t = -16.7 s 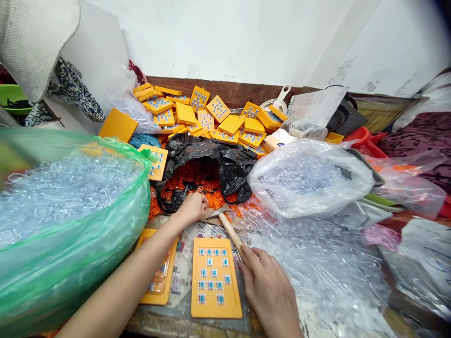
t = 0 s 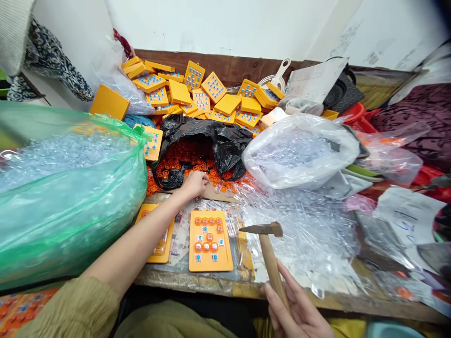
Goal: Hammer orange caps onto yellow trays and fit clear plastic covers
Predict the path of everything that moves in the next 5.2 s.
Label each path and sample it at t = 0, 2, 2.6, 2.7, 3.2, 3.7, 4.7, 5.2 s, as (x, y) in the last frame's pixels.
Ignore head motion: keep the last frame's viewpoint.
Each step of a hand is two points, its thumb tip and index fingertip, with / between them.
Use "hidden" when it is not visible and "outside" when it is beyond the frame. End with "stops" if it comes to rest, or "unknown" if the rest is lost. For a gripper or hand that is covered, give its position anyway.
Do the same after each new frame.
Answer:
wooden-handled hammer: (271, 265) (235, 267) (228, 214) (229, 214) (239, 243) stops
yellow plastic tray: (210, 240) (210, 240) (211, 244) (209, 246) (216, 255) (219, 245) (217, 247) (211, 249)
left hand: (211, 182)/(208, 182) (197, 258)/(192, 236) (214, 226)/(213, 221) (212, 228)/(210, 221) (215, 240)/(209, 228) (211, 232)/(211, 223) (213, 254)/(187, 224) unknown
right hand: (270, 286)/(275, 264) (247, 281)/(248, 252) (234, 246)/(226, 221) (234, 245)/(225, 221) (264, 159)/(265, 154) (274, 150)/(276, 146) (241, 249)/(250, 242) (248, 189)/(247, 184)

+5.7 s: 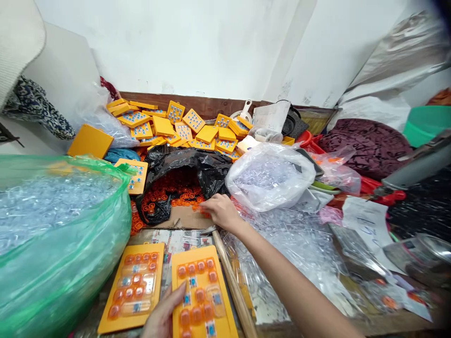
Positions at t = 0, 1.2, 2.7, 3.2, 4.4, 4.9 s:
yellow plastic tray: (202, 297) (213, 281) (192, 265) (152, 293) (186, 266) (190, 254)
left hand: (193, 282)/(190, 270) (197, 253)/(198, 248) (181, 258)/(180, 248) (149, 292)/(136, 267) (198, 287)/(183, 258) (197, 300)/(183, 254)
right hand: (200, 206)/(198, 200) (216, 259)/(232, 232) (246, 203)/(242, 194) (199, 248)/(193, 249) (201, 288)/(222, 275) (28, 255)/(39, 238)

